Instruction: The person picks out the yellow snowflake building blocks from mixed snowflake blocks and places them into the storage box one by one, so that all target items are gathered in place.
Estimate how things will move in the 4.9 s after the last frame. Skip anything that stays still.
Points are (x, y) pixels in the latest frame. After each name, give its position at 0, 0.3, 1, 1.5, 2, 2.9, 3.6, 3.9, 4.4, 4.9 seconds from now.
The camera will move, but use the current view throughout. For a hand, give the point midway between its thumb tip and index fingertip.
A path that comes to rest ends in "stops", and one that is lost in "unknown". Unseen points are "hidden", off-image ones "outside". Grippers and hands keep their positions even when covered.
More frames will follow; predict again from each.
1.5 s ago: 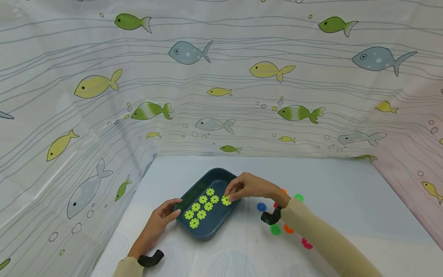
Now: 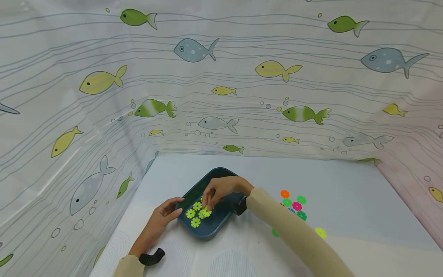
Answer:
yellow snowflake block: (206, 212) (204, 213) (202, 213) (204, 223) (204, 226) (203, 230) stops
right hand: (201, 210) (199, 211) (197, 210) (197, 221) (197, 226) (191, 212) (213, 199) (225, 198) (240, 198) (261, 201)

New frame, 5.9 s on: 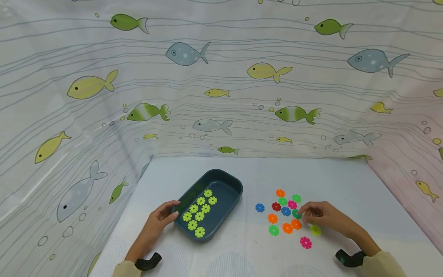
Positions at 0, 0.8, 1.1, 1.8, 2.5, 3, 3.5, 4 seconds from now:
yellow snowflake block: (316, 230) (316, 229) (316, 229) (315, 229) (316, 229) (311, 224) (303, 215) (294, 209)
right hand: (299, 218) (317, 233) (315, 234) (313, 232) (314, 230) (307, 224) (301, 214) (293, 208)

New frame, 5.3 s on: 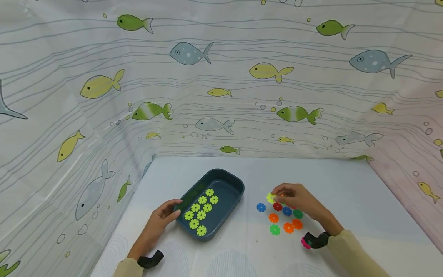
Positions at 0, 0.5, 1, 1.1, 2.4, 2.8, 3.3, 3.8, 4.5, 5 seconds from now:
yellow snowflake block: (271, 198) (265, 192) (257, 187) (255, 186) (226, 195) (220, 200) (216, 207) (210, 206) (207, 209) (209, 215)
right hand: (270, 198) (263, 191) (256, 186) (254, 185) (222, 193) (215, 198) (209, 205) (204, 205) (201, 208) (204, 214)

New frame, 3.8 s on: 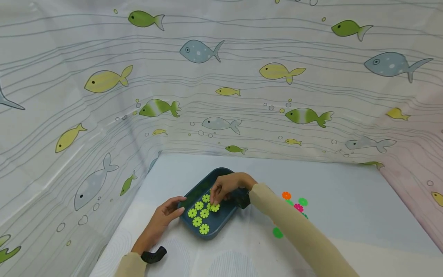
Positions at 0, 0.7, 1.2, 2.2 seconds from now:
yellow snowflake block: (215, 206) (211, 209) (213, 215) (213, 220)
right hand: (208, 205) (205, 207) (208, 214) (206, 216)

